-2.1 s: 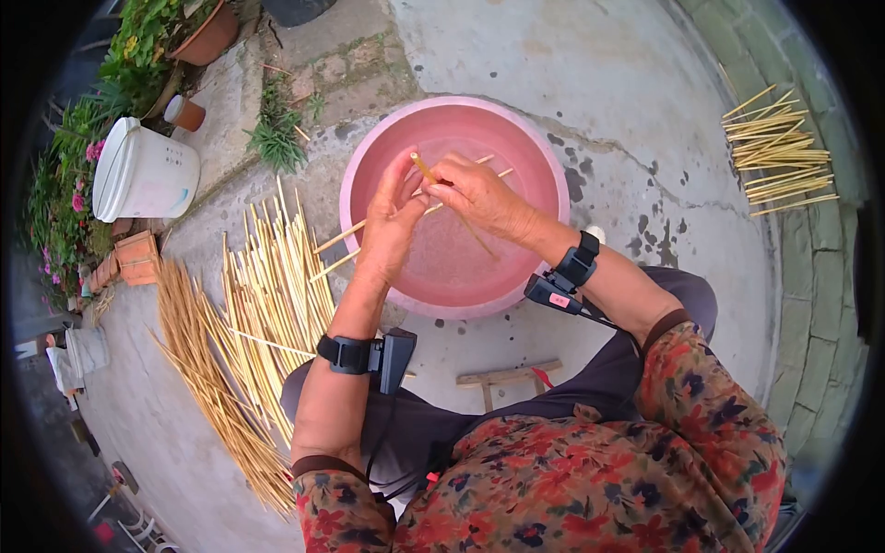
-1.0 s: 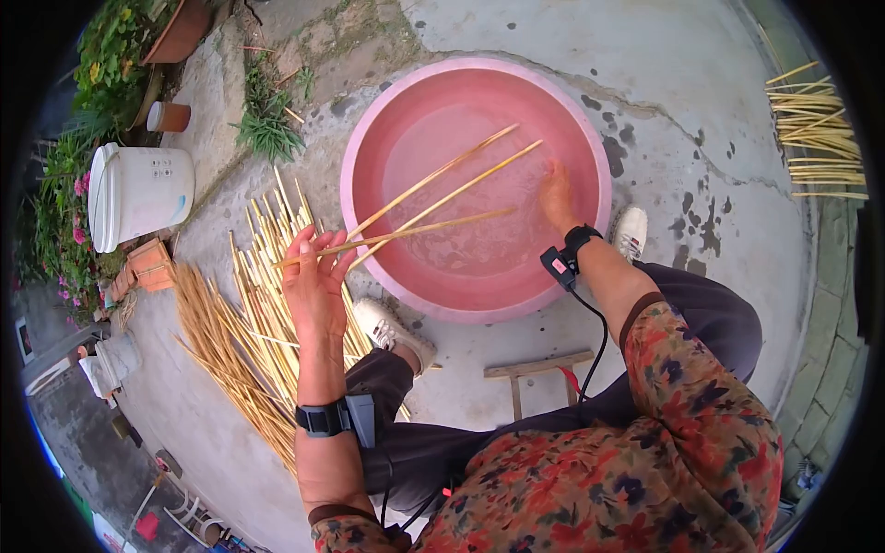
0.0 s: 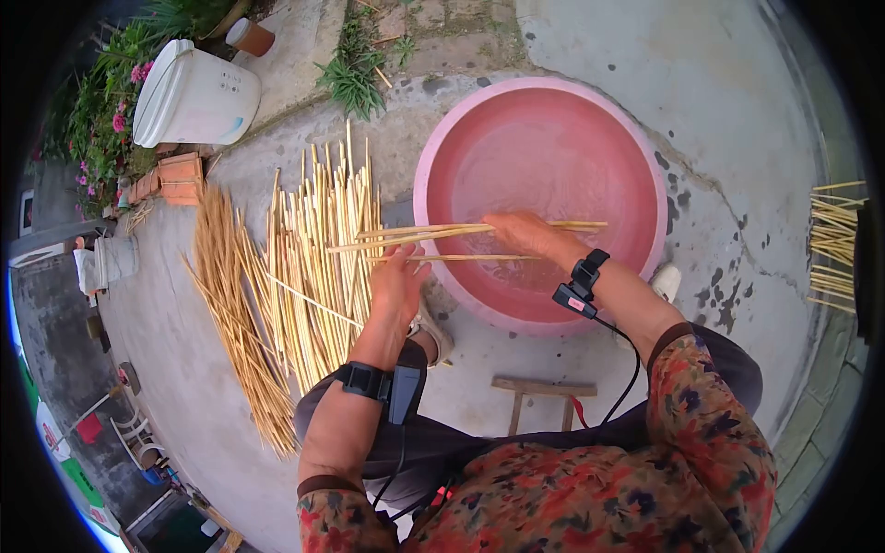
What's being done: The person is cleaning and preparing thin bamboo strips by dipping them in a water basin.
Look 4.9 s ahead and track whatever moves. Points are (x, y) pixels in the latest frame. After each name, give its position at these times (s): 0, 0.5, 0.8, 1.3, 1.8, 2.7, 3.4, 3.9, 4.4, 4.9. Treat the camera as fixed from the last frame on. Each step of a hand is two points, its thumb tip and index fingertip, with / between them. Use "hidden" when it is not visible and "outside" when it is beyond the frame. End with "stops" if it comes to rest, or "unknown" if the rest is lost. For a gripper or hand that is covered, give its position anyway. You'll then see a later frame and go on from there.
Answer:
bunch of three thin bamboo strips: (463, 232) (466, 209) (506, 231) (498, 242) (509, 254) (440, 219) (438, 243) (421, 234) (415, 190) (503, 191)
left hand: (401, 250)/(406, 245) (442, 195)/(448, 172) (504, 228)/(513, 181) (489, 223)/(499, 190) (423, 235)/(442, 221) (250, 203)/(265, 187) (274, 196)/(296, 196) (350, 188)/(369, 169) (427, 170)/(429, 158) (486, 152)/(507, 154)
right hand: (499, 236)/(493, 229) (531, 250)/(522, 226) (523, 251)/(515, 226) (535, 244)/(542, 234) (472, 249)/(490, 229) (574, 241)/(576, 240) (563, 257)/(568, 240) (595, 220)/(594, 213) (573, 206)/(564, 209) (526, 214)/(517, 189)

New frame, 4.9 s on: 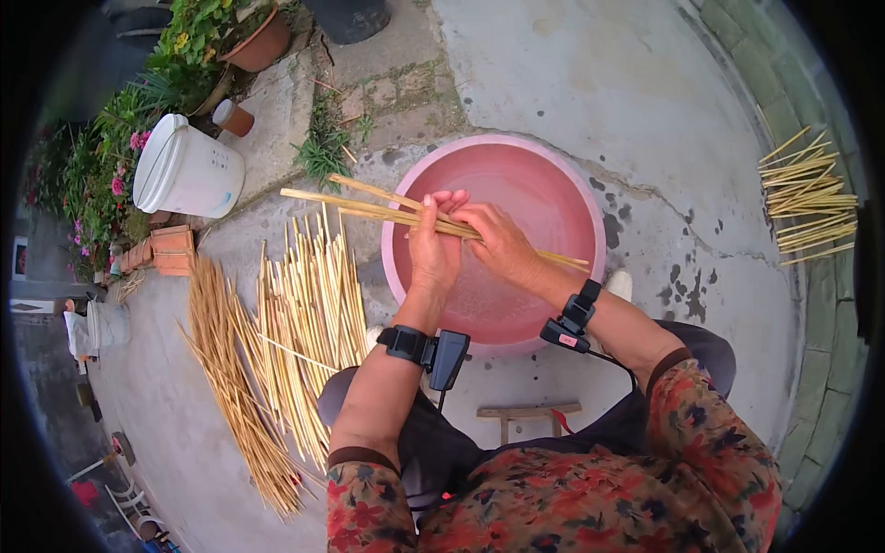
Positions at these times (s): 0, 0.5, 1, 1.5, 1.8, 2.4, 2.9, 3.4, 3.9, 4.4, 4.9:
bunch of three thin bamboo strips: (436, 224) (408, 229) (429, 222) (434, 223) (428, 239) (432, 210) (437, 235) (420, 236) (434, 213) (484, 229) (570, 171)
left hand: (418, 196)/(436, 195) (345, 188)/(356, 187) (345, 182)/(367, 154) (383, 174)/(399, 170) (310, 180)/(350, 170) (368, 196)/(366, 180) (379, 201)/(384, 195) (375, 209)/(371, 197) (379, 168)/(409, 162) (482, 194)/(488, 196) (531, 246)/(529, 213)
right hand: (457, 239)/(446, 220) (461, 253)/(461, 242) (458, 257)/(462, 270) (459, 259)/(462, 265) (464, 267)/(465, 273) (464, 236)/(468, 230) (460, 255)/(453, 242) (521, 209)/(520, 210) (396, 178)/(395, 185) (481, 243)/(486, 226) (542, 186)/(537, 191)

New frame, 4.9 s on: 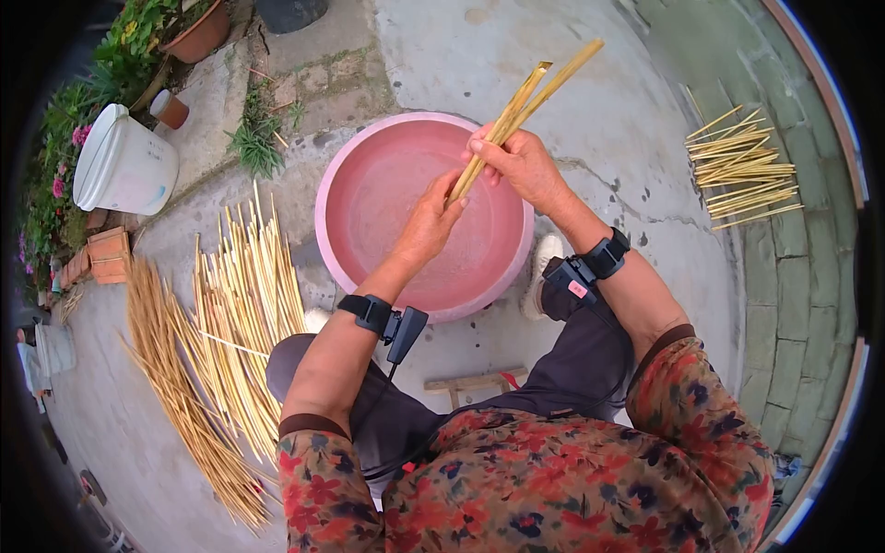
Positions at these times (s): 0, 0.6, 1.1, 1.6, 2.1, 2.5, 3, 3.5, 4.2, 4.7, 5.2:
bunch of three thin bamboo strips: (501, 130) (560, 141) (526, 93) (500, 79) (487, 82) (483, 79) (495, 81) (491, 92) (482, 93) (477, 97) (473, 105)
left hand: (467, 201)/(463, 172) (450, 225)/(440, 227) (453, 211)/(453, 226) (451, 213)/(461, 218) (451, 213)/(459, 219) (452, 215)/(466, 218) (449, 214)/(453, 218) (445, 212)/(451, 211) (447, 210)/(455, 212) (449, 208)/(458, 210) (450, 211)/(464, 216)
right hand: (476, 141)/(471, 147) (616, 99)/(604, 107) (513, 123)/(503, 123) (484, 132)/(474, 119) (484, 125)/(469, 115) (474, 129)/(463, 119) (478, 121)/(468, 122) (478, 129)/(465, 125) (455, 167)/(441, 160) (466, 148)/(451, 143) (471, 146)/(454, 143)

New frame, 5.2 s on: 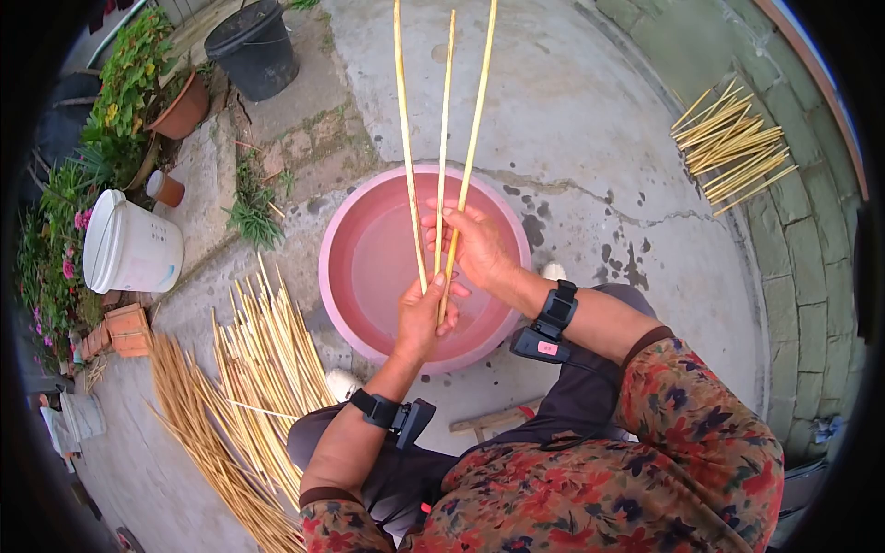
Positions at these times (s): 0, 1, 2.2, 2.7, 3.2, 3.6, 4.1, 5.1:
bunch of three thin bamboo strips: (442, 166) (441, 165) (452, 153) (485, 176) (482, 186) (472, 168) (447, 198) (627, 222)
left hand: (438, 275)/(453, 276) (430, 270)/(442, 273) (461, 287)/(468, 303) (451, 306)/(447, 311) (389, 270)/(421, 272) (374, 257)/(386, 259) (373, 265)/(385, 265) (314, 330)/(311, 318)
right hand: (447, 209)/(432, 207) (444, 202)/(432, 200) (442, 203)/(424, 206) (484, 168)/(476, 169) (467, 190)/(457, 197) (441, 204)/(436, 204) (440, 242)/(438, 243) (630, 288)/(630, 291)

